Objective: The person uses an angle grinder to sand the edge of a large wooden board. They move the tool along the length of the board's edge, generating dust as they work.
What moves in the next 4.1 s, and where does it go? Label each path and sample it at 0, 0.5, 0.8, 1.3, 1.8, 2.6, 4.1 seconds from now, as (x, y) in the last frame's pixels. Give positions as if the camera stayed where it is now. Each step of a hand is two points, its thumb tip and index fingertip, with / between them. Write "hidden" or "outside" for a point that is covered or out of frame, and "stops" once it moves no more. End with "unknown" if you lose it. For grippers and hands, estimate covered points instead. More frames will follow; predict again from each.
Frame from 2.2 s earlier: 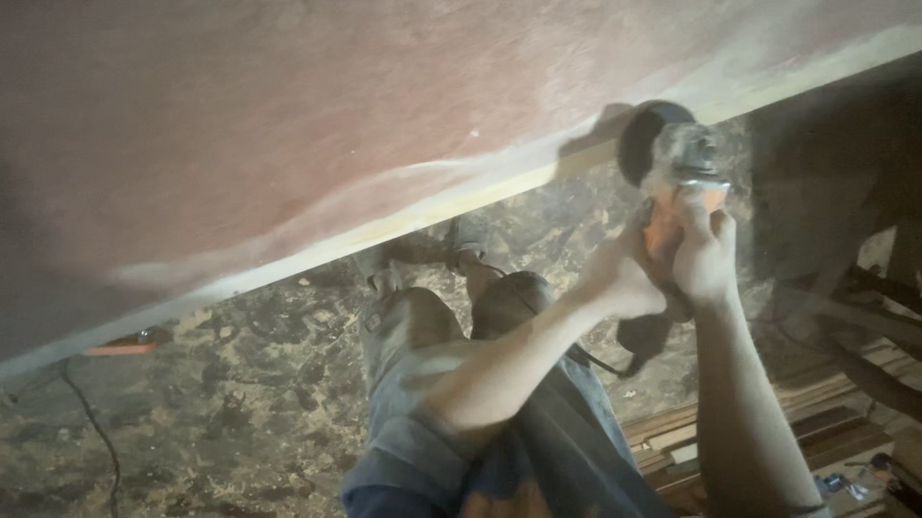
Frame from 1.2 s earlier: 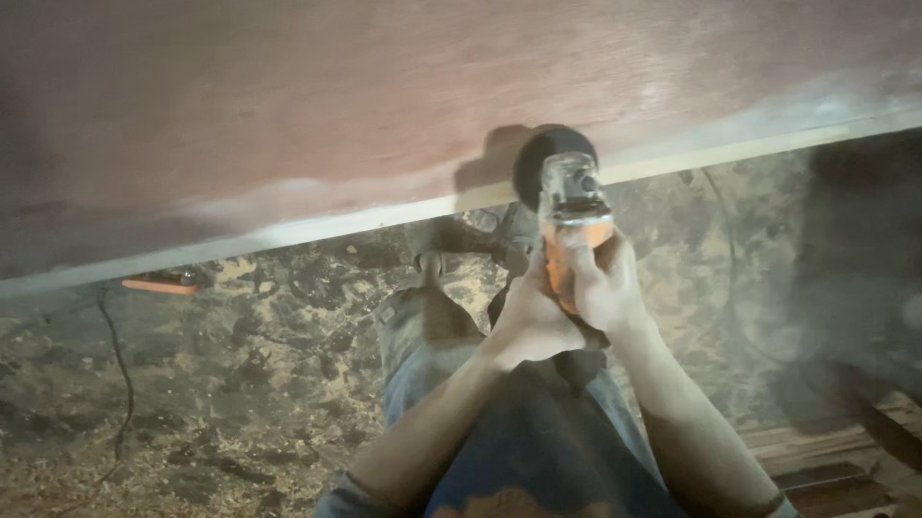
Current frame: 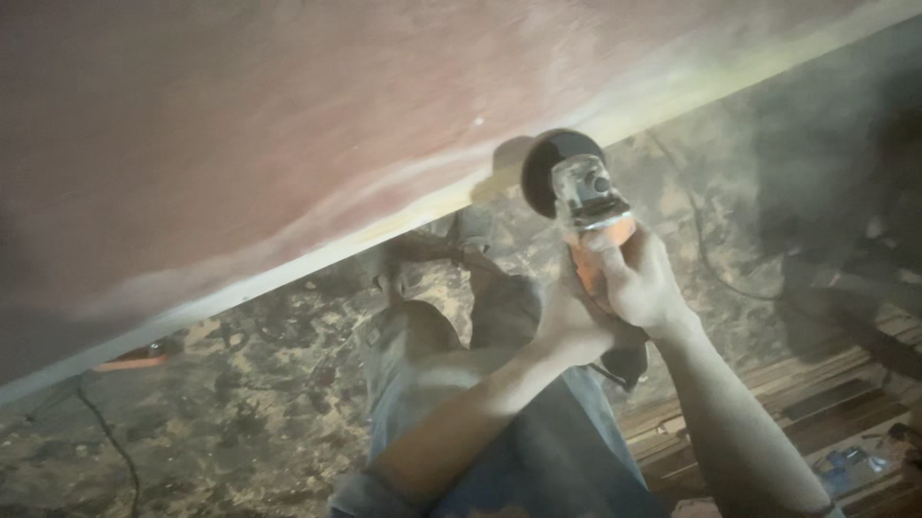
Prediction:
orange angle grinder with black disc: (595, 223) (732, 154) (750, 139) (582, 205) (465, 243) (595, 209) (681, 142)
left hand: (652, 323)/(599, 237) (764, 274)/(719, 199) (744, 258)/(705, 174) (612, 316)/(564, 222) (512, 357)/(464, 261) (644, 318)/(597, 235) (713, 259)/(653, 164)
right hand: (595, 232)/(587, 225) (750, 154)/(719, 168) (775, 139)/(737, 136) (589, 207)/(574, 212) (461, 254)/(461, 248) (596, 224)/(586, 212) (684, 153)/(658, 155)

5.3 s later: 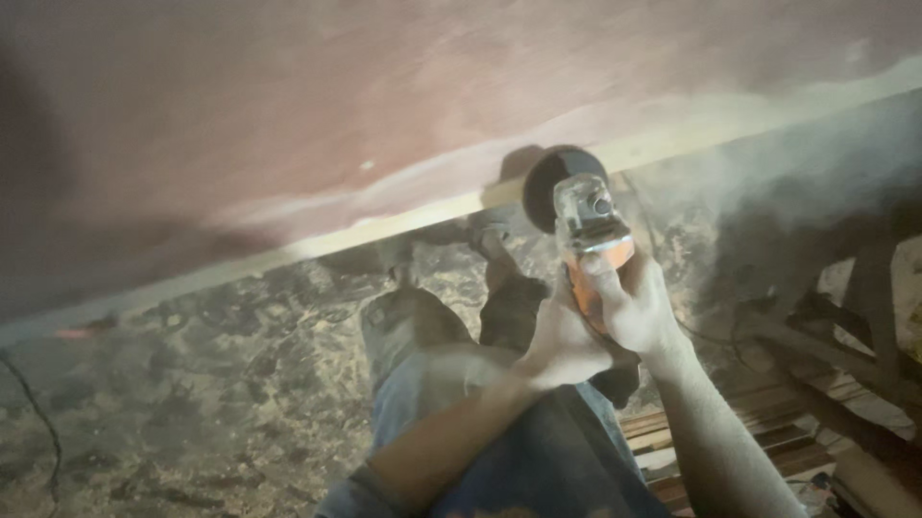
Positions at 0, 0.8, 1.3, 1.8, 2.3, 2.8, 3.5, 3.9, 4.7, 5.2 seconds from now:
orange angle grinder with black disc: (594, 245) (832, 171) (647, 191) (517, 245) (661, 222) (798, 179) (736, 167) (674, 190) (706, 204) (619, 221)
left hand: (636, 341)/(588, 253) (804, 284)/(770, 189) (651, 298)/(607, 219) (560, 341)/(519, 265) (672, 330)/(639, 243) (794, 286)/(756, 194) (737, 278)/(691, 202) (682, 294)/(629, 215) (724, 312)/(678, 239) (663, 319)/(632, 260)
right hand: (590, 258)/(584, 235) (851, 174)/(812, 169) (652, 203)/(629, 204) (513, 265)/(513, 241) (661, 231)/(640, 223) (814, 181)/(773, 183) (744, 176)/(713, 175) (678, 198)/(654, 190) (715, 210)/(689, 203) (630, 238)/(621, 218)

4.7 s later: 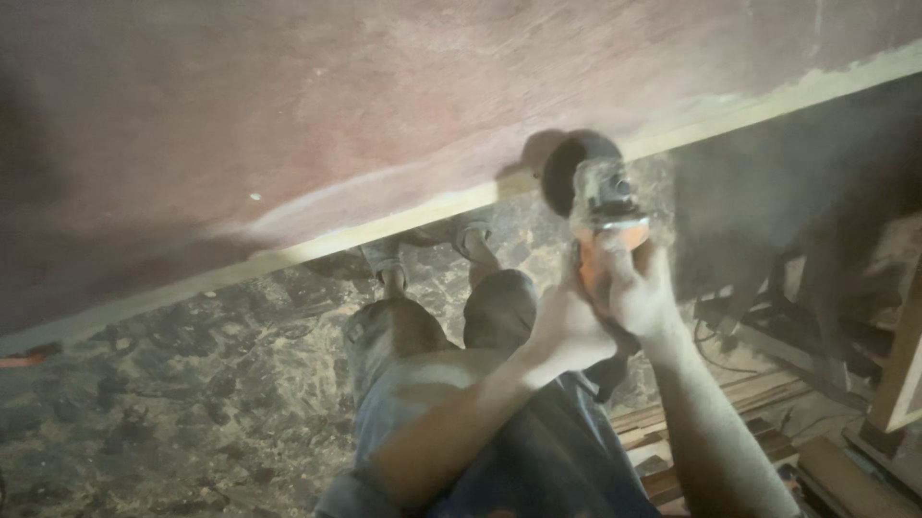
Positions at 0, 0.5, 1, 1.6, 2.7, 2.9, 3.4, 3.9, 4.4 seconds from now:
orange angle grinder with black disc: (608, 227) (525, 246) (634, 225) (473, 265) (615, 228) (504, 257) (709, 209) (814, 172) (595, 218)
left hand: (629, 333)/(589, 260) (571, 342)/(544, 283) (648, 317)/(620, 257) (512, 353)/(481, 285) unknown
right hand: (610, 236)/(592, 227) (530, 265)/(526, 243) (641, 233)/(621, 226) (461, 286)/(467, 258) (605, 252)/(594, 235) (514, 292)/(522, 265) (713, 222)/(691, 208) (822, 177)/(781, 171) (589, 232)/(587, 211)

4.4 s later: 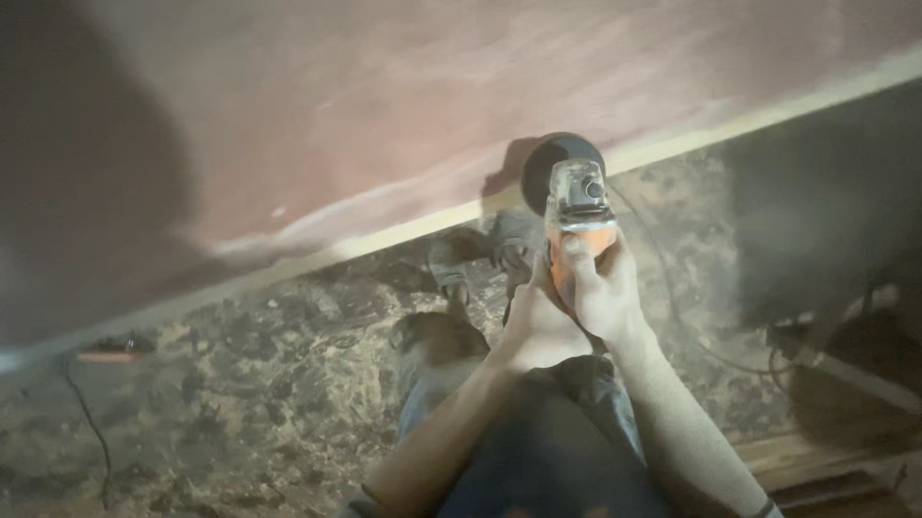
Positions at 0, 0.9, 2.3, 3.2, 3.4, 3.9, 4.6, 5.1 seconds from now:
orange angle grinder with black disc: (581, 224) (614, 234) (891, 121) (743, 167) (711, 176) (684, 209) (881, 148) outside
right hand: (572, 239)/(575, 218) (607, 251)/(614, 224) (907, 130)/(868, 123) (750, 178)/(735, 158) (716, 186)/(704, 168) (690, 221)/(687, 201) (901, 149)/(871, 133) outside/(891, 114)

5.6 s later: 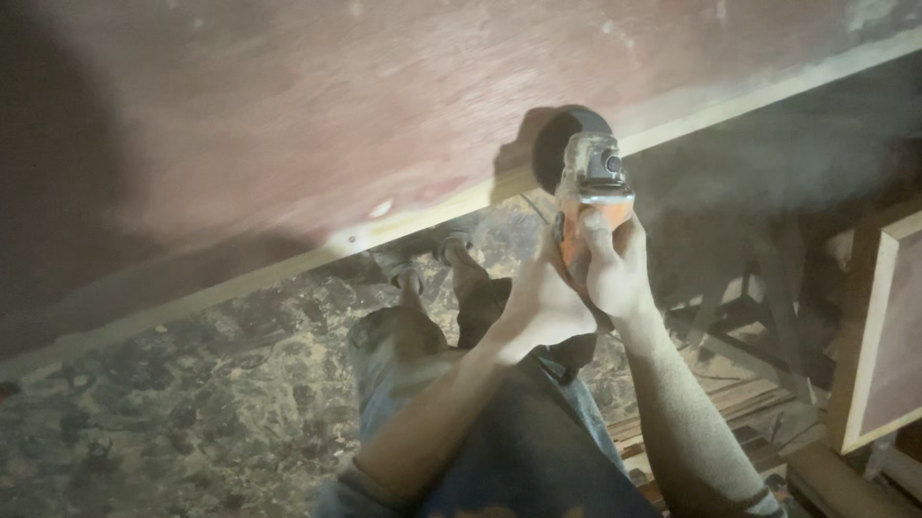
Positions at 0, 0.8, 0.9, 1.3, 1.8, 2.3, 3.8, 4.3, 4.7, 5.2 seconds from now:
orange angle grinder with black disc: (594, 199) (466, 262) (489, 257) (657, 208) (841, 134) (742, 153) (628, 218) (565, 233) (703, 194) (870, 133)
left hand: (601, 315)/(566, 229) (530, 354)/(491, 272) (549, 349)/(511, 268) (677, 319)/(643, 238) (827, 238)/(784, 163) (759, 258)/(703, 184) (668, 293)/(623, 233) (637, 273)/(591, 234) (731, 270)/(692, 216) (880, 218)/(833, 158)
right hand: (591, 212)/(580, 194) (463, 289)/(481, 257) (482, 284)/(505, 239) (655, 226)/(652, 200) (854, 140)/(819, 130) (746, 165)/(731, 148) (624, 234)/(619, 215) (562, 267)/(579, 239) (701, 207)/(690, 188) (885, 136)/(850, 125)

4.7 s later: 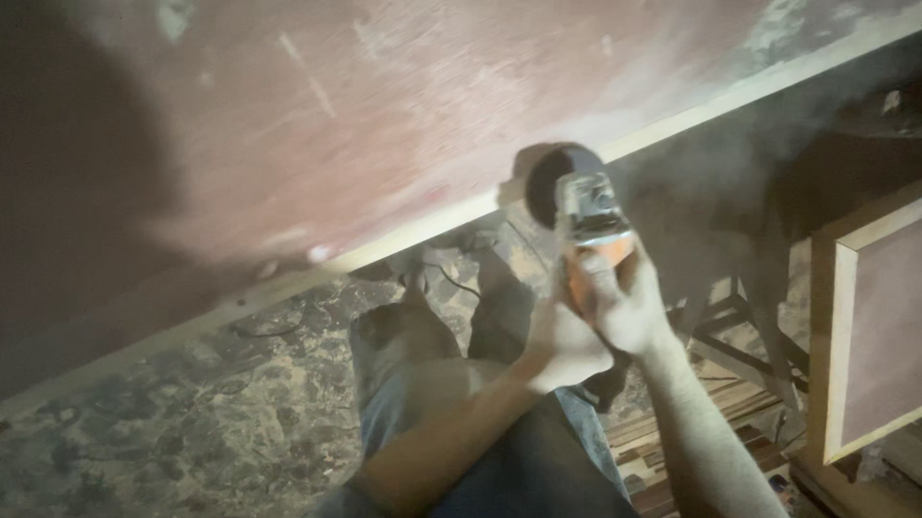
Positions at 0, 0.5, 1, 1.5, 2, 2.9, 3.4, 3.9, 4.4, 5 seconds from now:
orange angle grinder with black disc: (596, 239) (771, 166) (780, 136) (625, 200) (554, 243) (694, 184) (680, 193) (619, 207) (621, 218) (871, 119)
left hand: (627, 318)/(591, 261) (785, 256)/(740, 191) (780, 239)/(729, 169) (662, 301)/(593, 221) (640, 321)/(574, 247) (708, 270)/(668, 210) (733, 277)/(692, 222) (678, 290)/(643, 235) (699, 288)/(660, 243) (909, 221)/(862, 159)
right hand: (588, 256)/(588, 231) (778, 173)/(752, 157) (794, 143)/(762, 130) (622, 221)/(615, 192) (551, 268)/(556, 230) (695, 195)/(678, 176) (680, 216)/(686, 194) (610, 245)/(629, 200) (621, 247)/(638, 206) (881, 129)/(869, 122)

